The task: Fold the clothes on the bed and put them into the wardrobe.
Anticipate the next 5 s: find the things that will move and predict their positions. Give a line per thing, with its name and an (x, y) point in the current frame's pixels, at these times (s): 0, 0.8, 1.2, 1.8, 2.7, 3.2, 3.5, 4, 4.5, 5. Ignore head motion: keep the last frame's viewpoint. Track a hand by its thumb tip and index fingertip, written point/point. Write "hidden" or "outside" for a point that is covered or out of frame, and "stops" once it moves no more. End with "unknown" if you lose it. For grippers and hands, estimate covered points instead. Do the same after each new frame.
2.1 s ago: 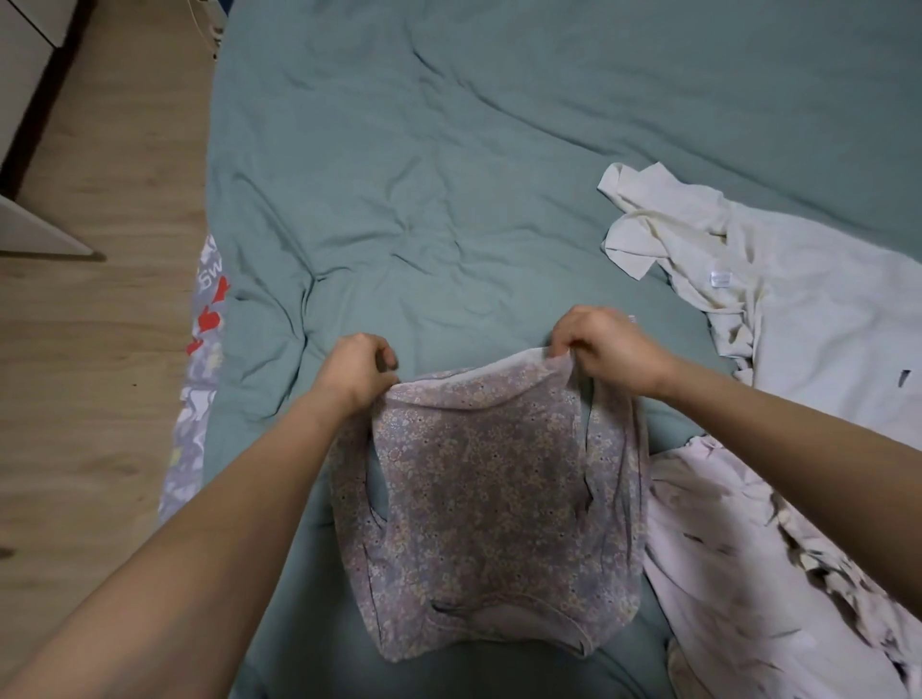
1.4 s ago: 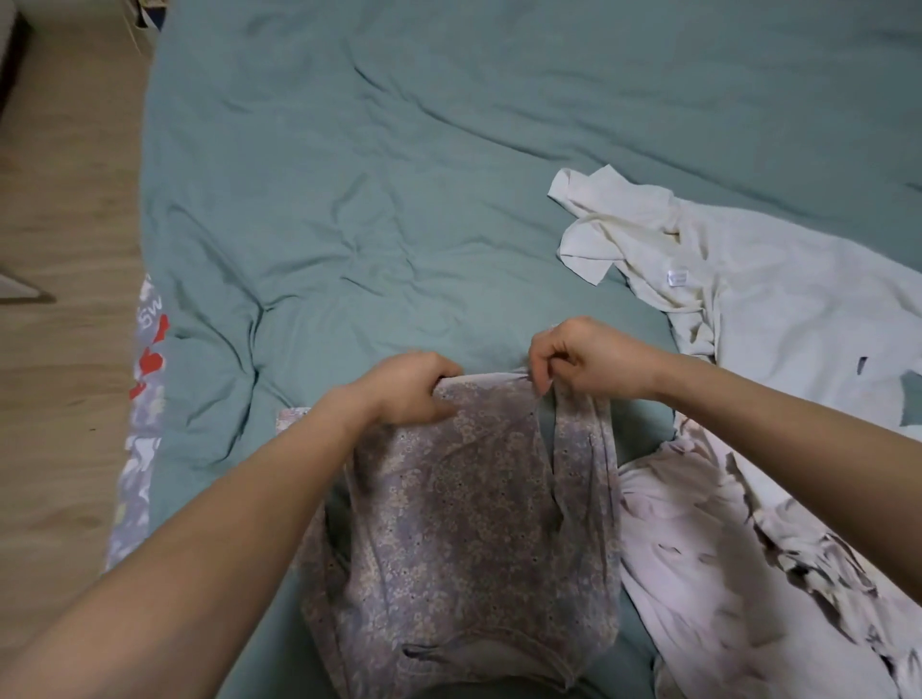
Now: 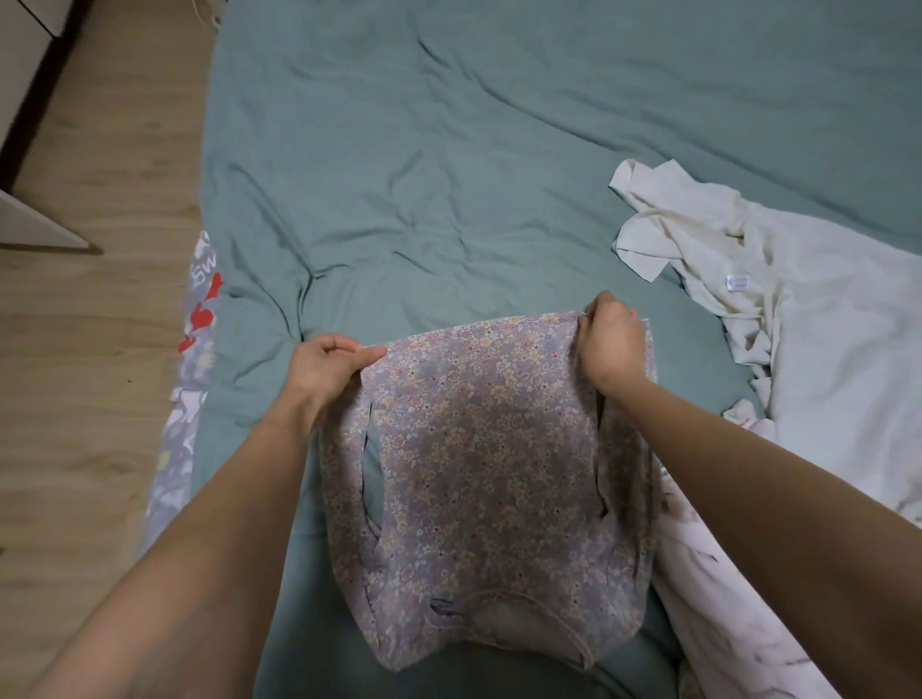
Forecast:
left hand: (385, 354)/(361, 354) (370, 357)/(368, 349) (381, 344)/(387, 343) (383, 362)/(386, 368) (382, 355)/(381, 347) (369, 348)/(365, 356) (366, 340)/(365, 345) (422, 452)/(384, 413) (499, 542)/(487, 510) (443, 662)/(430, 644)
right hand: (597, 316)/(595, 317) (598, 311)/(599, 319) (462, 332)/(464, 311) (401, 365)/(403, 364) (409, 335)/(416, 338) (568, 323)/(575, 323) (604, 324)/(591, 313) (568, 416)/(585, 372) (606, 508)/(603, 495) (601, 675)/(579, 655)

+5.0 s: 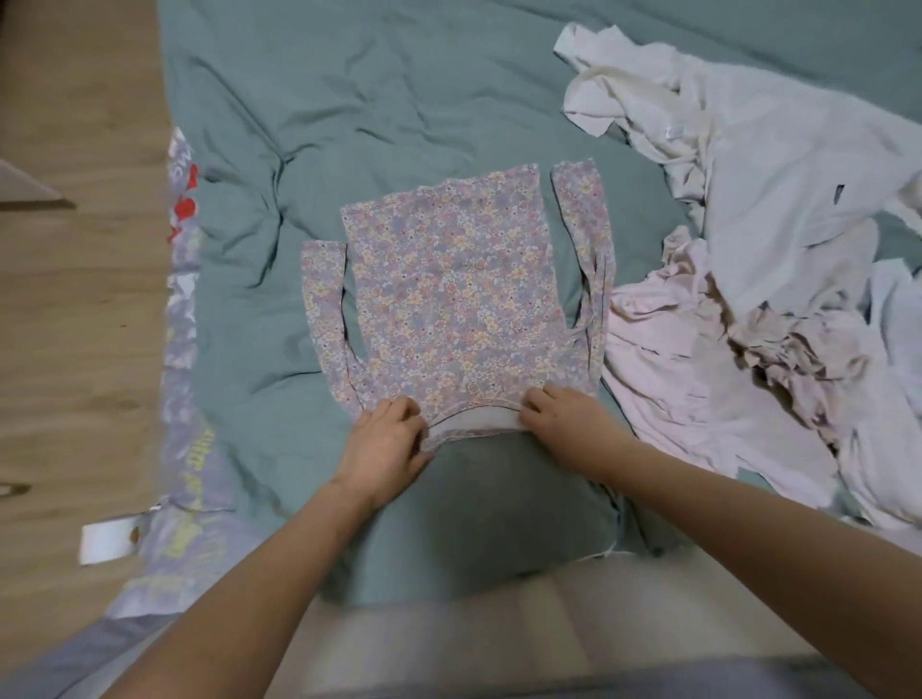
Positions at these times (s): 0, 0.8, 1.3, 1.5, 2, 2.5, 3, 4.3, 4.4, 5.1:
purple floral long-sleeved shirt: (461, 303) (465, 327) (453, 326) (453, 326) (453, 326) (483, 303) (479, 301) (496, 343) stops
pale pink garment: (670, 360) (670, 360) (683, 376) (692, 389) (712, 394) stops
left hand: (433, 450)/(422, 442) (457, 479)/(440, 429) (541, 329)/(538, 336) (574, 314)/(572, 320) (562, 265)/(562, 265) (597, 220)/(610, 225) (607, 219)/(619, 227) (532, 247)/(550, 257) (533, 244)/(545, 254) (538, 257)/(551, 264)
right hand: (566, 449)/(546, 434) (528, 463)/(516, 413) (618, 365)/(621, 310) (664, 345)/(645, 327) (608, 214)/(617, 210) (687, 168)/(706, 175) (660, 225)/(643, 219) (591, 264)/(584, 248) (583, 283)/(578, 254) (548, 275)/(563, 248)

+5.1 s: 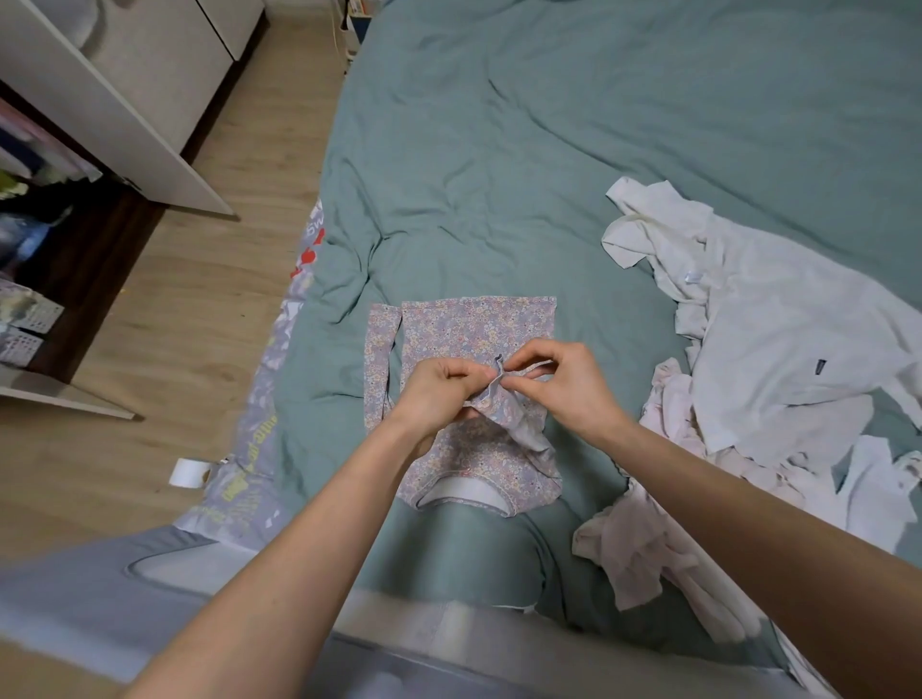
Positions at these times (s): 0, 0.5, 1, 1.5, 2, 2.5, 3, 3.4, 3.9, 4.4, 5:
purple floral long-sleeved shirt: (475, 418) (475, 418) (472, 409) (476, 397) stops
left hand: (493, 370)/(501, 376) (488, 387)/(491, 394) (474, 373)/(473, 385) (390, 367)/(398, 380) (387, 377)/(387, 387) (382, 369)/(381, 385) (401, 390)/(399, 383) (431, 429)/(433, 421) (420, 427)/(419, 428) (464, 418)/(468, 412) (477, 401)/(472, 407)
right hand: (498, 383)/(504, 370) (506, 394)/(513, 382) (475, 392)/(482, 370) (489, 414)/(515, 418) (538, 423)/(536, 430) (540, 430)/(538, 430) (544, 414)/(557, 423) (523, 481)/(519, 461) (552, 469)/(549, 458) (527, 428)/(524, 424) (534, 395)/(532, 392)

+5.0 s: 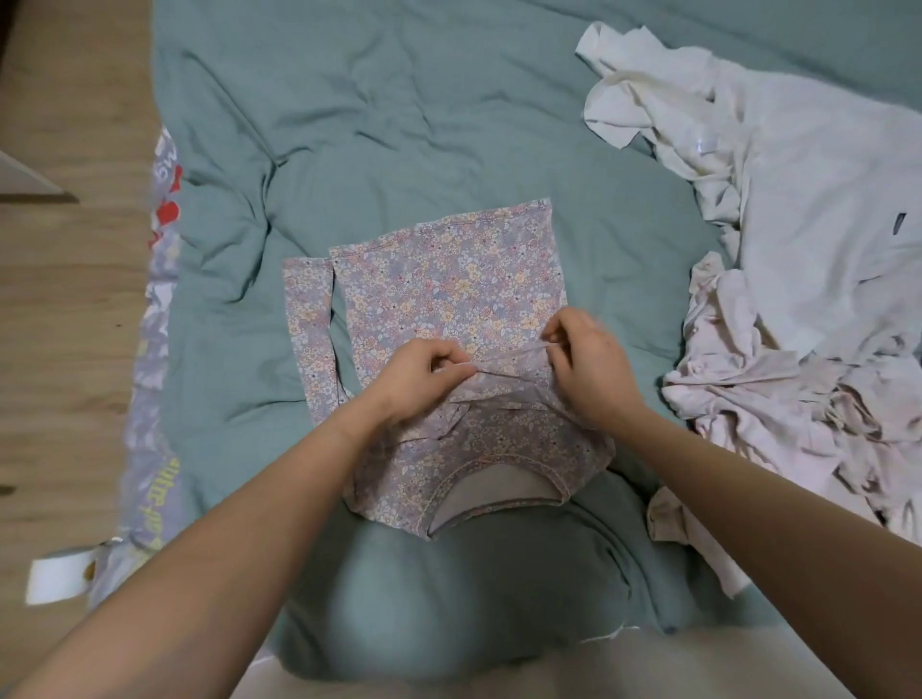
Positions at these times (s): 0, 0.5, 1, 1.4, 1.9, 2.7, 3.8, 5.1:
purple floral long-sleeved shirt: (464, 353) (459, 357) (458, 352) (452, 369) (452, 370) (450, 366) (462, 364) (450, 365)
left hand: (476, 367)/(470, 378) (505, 390)/(502, 406) (491, 384)/(481, 402) (510, 438)/(505, 490) (510, 426)/(534, 438) (481, 454)/(466, 407) (374, 403)/(372, 396) (307, 404)/(285, 386)
right hand: (553, 341)/(550, 338) (533, 408)/(534, 423) (548, 444)/(537, 457) (550, 461)/(532, 451) (570, 450)/(585, 457) (525, 409)/(478, 384) (572, 449)/(580, 433) (450, 412)/(468, 418)

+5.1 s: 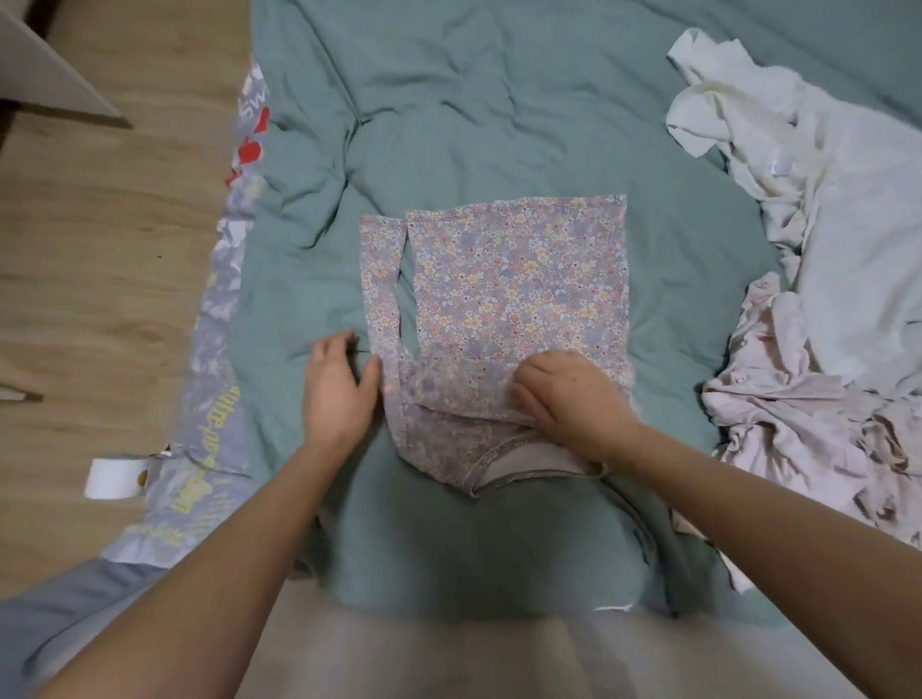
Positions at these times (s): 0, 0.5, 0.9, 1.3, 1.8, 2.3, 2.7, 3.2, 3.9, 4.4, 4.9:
purple floral long-sleeved shirt: (516, 339) (517, 324) (471, 338) (490, 342) (449, 328) (433, 326) (444, 338) (446, 342) (484, 337) (492, 337) (507, 341)
left hand: (373, 355)/(352, 335) (365, 274)/(363, 268) (258, 285)/(276, 267) (258, 263)/(268, 274) (232, 278)/(227, 267) (230, 276)/(209, 246) (230, 273)/(226, 260) (193, 278)/(186, 283) (206, 358)/(200, 357) (205, 331)/(209, 340) (214, 373)/(214, 371)
right hand: (512, 381)/(522, 391) (393, 246)/(403, 238) (292, 264)/(283, 255) (323, 291)/(328, 286) (269, 251)/(252, 217) (235, 257)/(240, 252) (249, 239)/(207, 224) (249, 232)/(236, 228) (271, 296)/(258, 298) (406, 377)/(399, 380) (385, 354)/(401, 364)

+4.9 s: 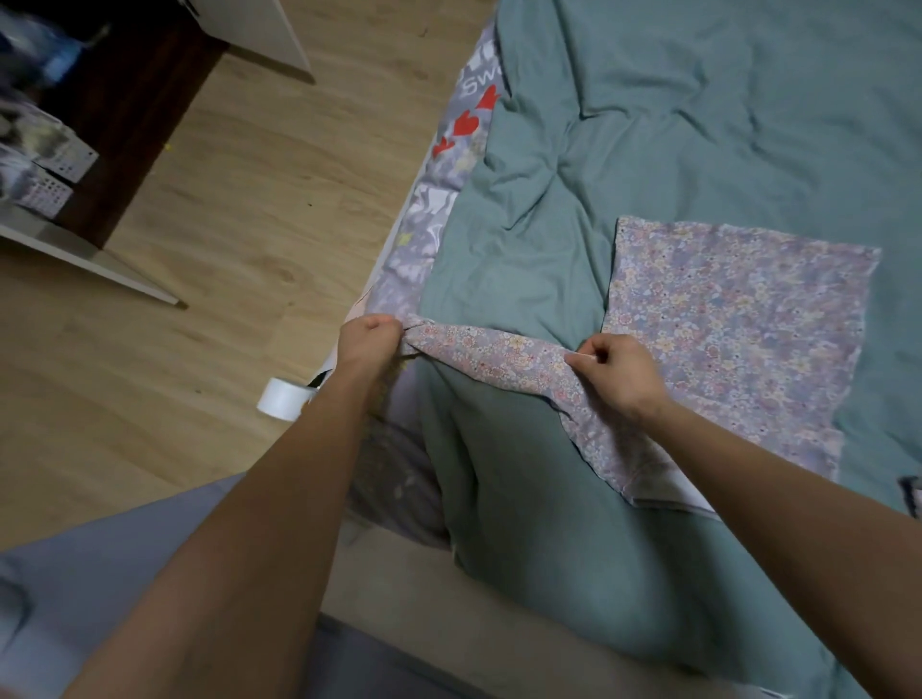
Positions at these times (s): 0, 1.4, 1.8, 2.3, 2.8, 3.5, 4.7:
left hand: (400, 329)/(405, 327) (414, 284)/(406, 271) (373, 299)/(361, 284) (384, 295)/(380, 276) (383, 311)/(390, 290) (474, 291)/(477, 244) (604, 453)/(608, 443)
right hand: (565, 353)/(577, 367) (608, 491)/(611, 490) (636, 505)/(633, 502) (545, 446)/(539, 435) (524, 469)/(509, 453) (590, 335)/(549, 349) (824, 440)/(847, 472)

